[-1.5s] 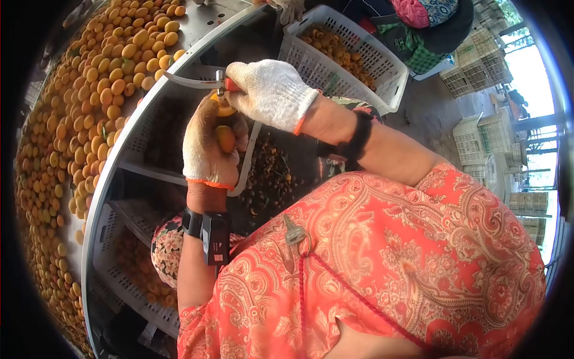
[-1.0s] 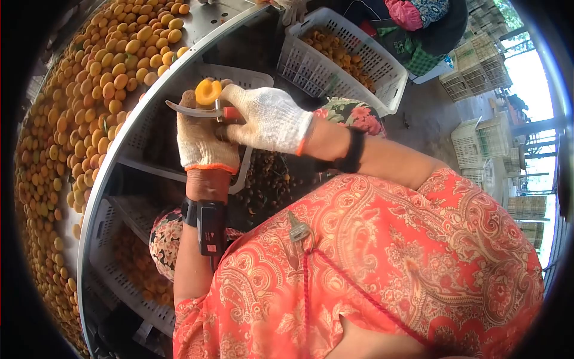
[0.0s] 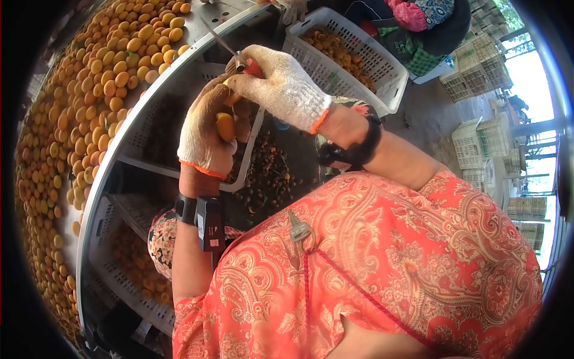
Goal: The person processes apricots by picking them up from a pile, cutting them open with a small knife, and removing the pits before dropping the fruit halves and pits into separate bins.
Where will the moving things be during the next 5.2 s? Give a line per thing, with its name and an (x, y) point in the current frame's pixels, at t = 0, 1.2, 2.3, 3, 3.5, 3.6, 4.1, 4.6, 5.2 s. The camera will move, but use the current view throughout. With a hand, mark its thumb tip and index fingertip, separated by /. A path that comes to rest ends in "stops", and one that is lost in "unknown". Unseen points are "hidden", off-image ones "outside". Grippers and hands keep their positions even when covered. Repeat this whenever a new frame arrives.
small curved knife with red handle: (237, 59) (253, 57) (250, 67) (251, 73) (251, 76) (251, 77) (252, 77) (254, 74) (265, 63)
orange apricot: (228, 109) (235, 105) (235, 109) (238, 111) (238, 113) (238, 114) (238, 114) (241, 113) (223, 107)
left hand: (233, 101)/(236, 81) (241, 97)/(247, 86) (243, 96)/(247, 93) (247, 101)/(249, 98) (246, 102)/(249, 99) (245, 102)/(248, 99) (246, 102)/(249, 99) (248, 104)/(250, 99) (191, 92)/(226, 87)
right hand: (232, 81)/(240, 73) (238, 75)/(243, 88) (237, 85)/(239, 96) (238, 90)/(240, 99) (238, 91)/(239, 100) (238, 92)/(239, 102) (239, 90)/(240, 100) (242, 88)/(243, 98) (251, 79)/(255, 89)

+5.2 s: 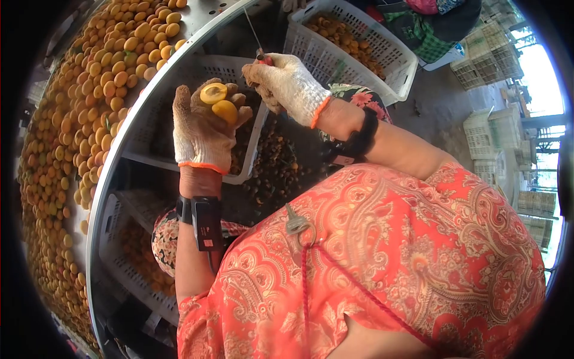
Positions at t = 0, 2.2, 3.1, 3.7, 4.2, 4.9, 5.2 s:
small curved knife with red handle: (260, 52) (254, 72) (255, 93) (241, 108) (252, 85) (243, 151) (249, 154)
orange apricot: (219, 101) (275, 146) (123, 272) hidden hidden hidden hidden
orange apricot: hidden hidden hidden hidden (108, 98) (192, 154) (199, 156)
left hand: (185, 88)/(222, 80) (268, 109)/(277, 113) (97, 264)/(97, 258) (112, 105)/(103, 113) (114, 97)/(106, 96) (199, 178)/(176, 133) (207, 175)/(181, 138)
right hand: (246, 70)/(251, 80) (264, 12)/(266, 31) (252, 119)/(258, 113) (243, 123)/(250, 120) (250, 101)/(254, 102) (255, 182)/(260, 162) (265, 183)/(265, 164)

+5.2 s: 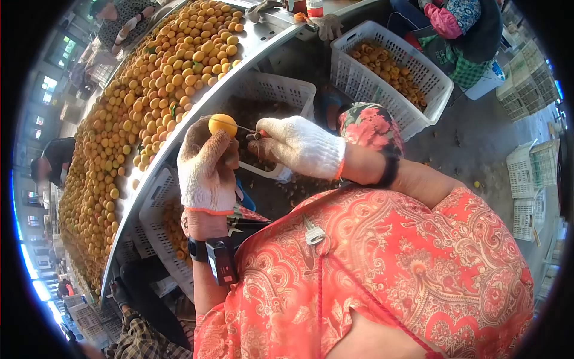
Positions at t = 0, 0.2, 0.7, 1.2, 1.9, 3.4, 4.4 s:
small curved knife with red handle: (253, 132) (254, 131) (253, 133) (250, 127) (251, 126) (254, 117) (257, 120)
orange apricot: (222, 126) (223, 124) (228, 118) (229, 115) (237, 115) (251, 112) (250, 112)
left hand: (223, 134)/(216, 117) (223, 129)/(218, 116) (217, 116)/(219, 107) (224, 117)/(219, 103) (225, 115)/(234, 112) (242, 112)/(249, 107) (232, 111)/(252, 111)
right hand: (258, 149)/(265, 142) (258, 147)/(266, 141) (251, 148)/(265, 146) (249, 144)/(256, 149) (253, 142)/(256, 139) (259, 133)/(263, 126) (262, 135)/(265, 130)

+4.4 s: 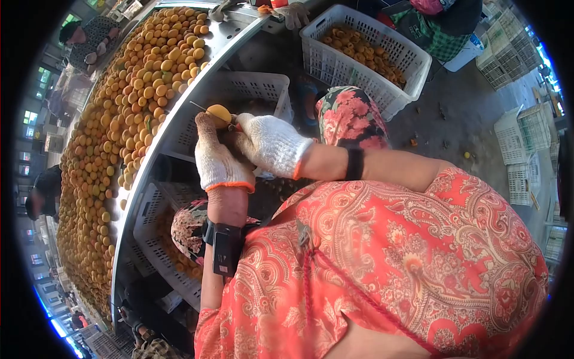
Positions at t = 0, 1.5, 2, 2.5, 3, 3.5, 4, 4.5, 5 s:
small curved knife with red handle: (226, 123) (232, 131) (232, 130) (235, 130) (245, 135) (257, 108) (246, 82) (229, 101) (206, 115)
orange apricot: (218, 116) (214, 122) (222, 124) (222, 121) (226, 118) (222, 116) (250, 122) hidden hidden
left hand: (199, 117)/(220, 114) (200, 120)/(215, 119) (197, 123)/(221, 118) (197, 118)/(222, 115) (195, 110)/(218, 110) (198, 112)/(218, 106) (229, 111)/(249, 112) (225, 111)/(246, 107) (209, 121)/(228, 115)
right hand: (233, 137)/(236, 131) (240, 155)/(245, 152) (244, 148)/(255, 138) (248, 151)/(259, 134) (254, 156)/(267, 136) (250, 136)/(267, 117) (237, 98)/(247, 106) (227, 114)/(239, 111) (206, 124)/(219, 120)

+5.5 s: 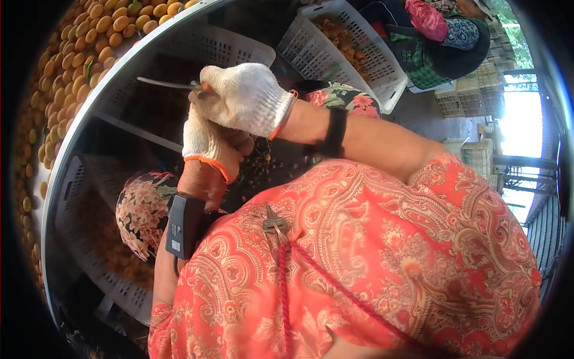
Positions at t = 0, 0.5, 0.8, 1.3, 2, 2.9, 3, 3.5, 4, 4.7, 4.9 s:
small curved knife with red handle: (190, 87) (182, 96) (189, 117) (201, 78) (241, 57) (265, 64) (264, 65) (251, 56) (221, 105) (239, 78) (335, 38)
orange apricot: hidden hidden hidden (218, 117) (211, 99) (211, 106) (211, 108) (188, 99) (197, 105) (189, 141) (219, 156)
left hand: (192, 85)/(225, 96) (186, 99)/(222, 97) (199, 111)/(238, 119) (204, 97)/(228, 123) (198, 82)/(222, 84) (197, 82)/(212, 89) (197, 85)/(211, 91) (192, 95)/(202, 95) (210, 104)/(216, 97) (184, 123)/(210, 112) (212, 140)/(232, 102)
right hand: (195, 99)/(211, 89) (191, 106)/(205, 98) (204, 129)/(210, 114) (195, 96)/(206, 91) (220, 83)/(230, 79) (207, 72)/(218, 83) (208, 73)/(214, 82) (202, 55)/(205, 83) (207, 104)/(188, 96) (228, 97)/(224, 90) (308, 51)/(295, 68)

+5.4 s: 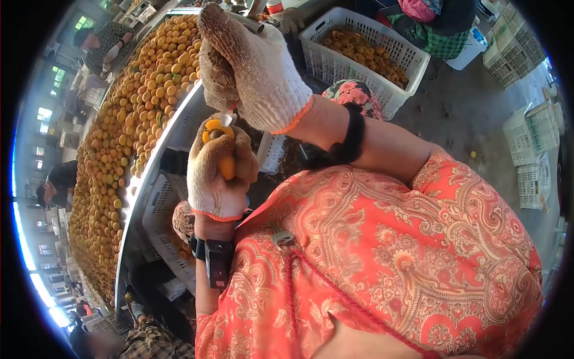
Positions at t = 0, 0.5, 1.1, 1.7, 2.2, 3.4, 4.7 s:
small curved knife with red handle: (240, 27) (280, 24) (292, 28) (244, 79) (236, 89) (268, 98) (198, 112)
orange apricot: (220, 140) (237, 130) (253, 117) (232, 123) (177, 171) hidden hidden
left hand: (225, 137)/(231, 131) (258, 132)/(251, 120) (268, 118)/(268, 110) (207, 101)/(239, 112) (168, 156)/(175, 157) (174, 93)/(172, 90) (160, 120)/(154, 94)
right hand: (205, 15)/(217, 56) (221, 8)/(237, 53) (264, 20)/(276, 47) (226, 87)/(236, 89) (229, 99)/(236, 93) (266, 108)/(273, 112) (200, 134)/(215, 129)

